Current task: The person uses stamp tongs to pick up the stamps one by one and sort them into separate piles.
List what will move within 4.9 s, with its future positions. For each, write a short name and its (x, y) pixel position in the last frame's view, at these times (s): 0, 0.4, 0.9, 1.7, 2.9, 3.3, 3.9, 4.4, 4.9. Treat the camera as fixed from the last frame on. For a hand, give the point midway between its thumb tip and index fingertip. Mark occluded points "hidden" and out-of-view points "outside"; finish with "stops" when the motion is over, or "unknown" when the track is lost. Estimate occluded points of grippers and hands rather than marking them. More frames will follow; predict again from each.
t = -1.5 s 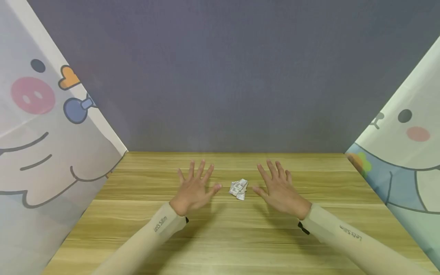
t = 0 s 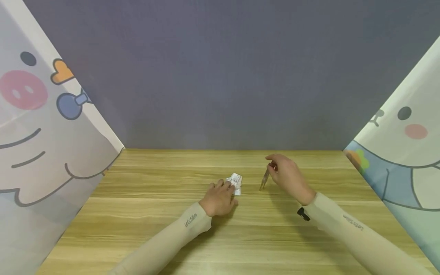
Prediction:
metal stamp tongs: (265, 178) (263, 171) (249, 162) (244, 160) (272, 156) (272, 157) (273, 156) (256, 163) (249, 164)
small white postage stamp: hidden hidden (235, 177) (234, 174) (263, 171) stops
right hand: (268, 164) (260, 178) (246, 166) (241, 163) (270, 159) (270, 162) (271, 159) (253, 166) (246, 166)

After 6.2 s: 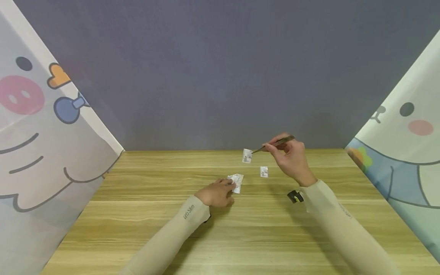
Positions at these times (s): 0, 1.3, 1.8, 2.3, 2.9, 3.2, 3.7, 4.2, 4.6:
metal stamp tongs: (272, 144) (276, 154) (275, 155) (254, 163) (244, 164) (244, 165) (244, 162) (262, 145) (273, 144)
small white postage stamp: (247, 156) (262, 168) (261, 172) stops
small white postage stamp: hidden hidden hidden hidden (234, 180) (235, 179) (233, 176) (241, 157) (248, 156)
right hand: (269, 147) (274, 156) (275, 157) (253, 165) (241, 167) (241, 168) (241, 165) (259, 147) (270, 147)

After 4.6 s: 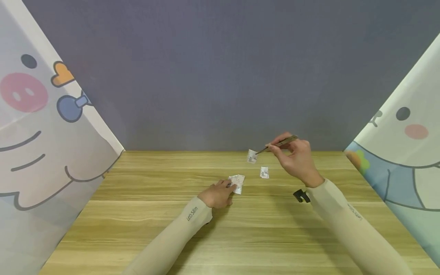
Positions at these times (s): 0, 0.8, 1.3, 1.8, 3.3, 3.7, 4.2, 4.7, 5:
metal stamp tongs: (276, 145) (275, 156) (275, 154) (251, 167) (259, 150) (244, 151) (211, 157) (204, 160) (220, 153)
small white postage stamp: (252, 156) (264, 171) stops
small pale postage stamp: hidden hidden hidden hidden (239, 162) (228, 166) (202, 174) stops
right hand: (273, 147) (274, 158) (273, 155) (248, 169) (255, 152) (239, 155) (207, 160) (201, 163) (217, 155)

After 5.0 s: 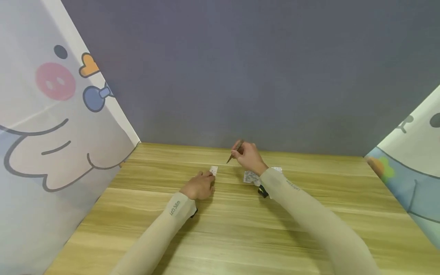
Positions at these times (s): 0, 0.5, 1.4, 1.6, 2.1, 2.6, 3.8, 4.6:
metal stamp tongs: (234, 152) (271, 156) (270, 153) (273, 148) (277, 141) (257, 141) (227, 153) (271, 162)
small pale postage stamp: hidden (257, 174) (256, 170) (255, 164) (250, 154) (236, 156) (214, 170) (214, 170)
right hand: (231, 153) (271, 156) (269, 154) (270, 150) (272, 144) (252, 143) (223, 154) (270, 162)

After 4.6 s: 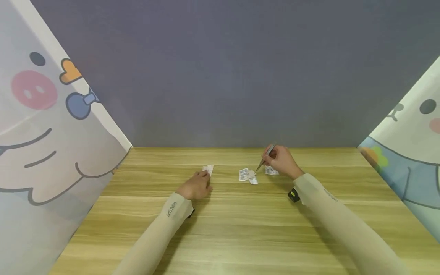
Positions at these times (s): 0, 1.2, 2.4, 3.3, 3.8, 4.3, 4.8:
metal stamp tongs: (265, 158) (269, 150) (257, 145) (217, 157) (238, 152) (264, 157) (262, 162)
small pale postage stamp: (250, 174) (249, 163) (234, 156) (207, 171) stops
right hand: (264, 158) (267, 151) (254, 147) (214, 158) (236, 152) (262, 158) (261, 162)

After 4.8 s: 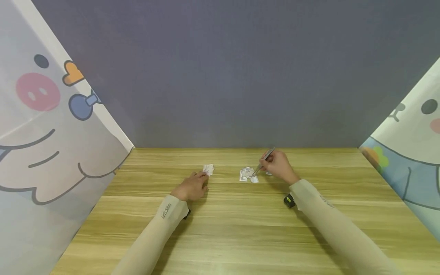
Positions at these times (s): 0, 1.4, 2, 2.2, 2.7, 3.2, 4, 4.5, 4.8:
metal stamp tongs: (263, 162) (258, 160) (257, 149) (261, 144) (256, 145) (225, 152) (216, 158) (217, 157) (225, 152)
small pale postage stamp: (248, 172) (242, 172) (238, 161) (239, 156) (232, 157) (210, 168) stops
right hand: (262, 163) (256, 161) (253, 150) (258, 146) (251, 147) (221, 154) (212, 159) (213, 156) (222, 151)

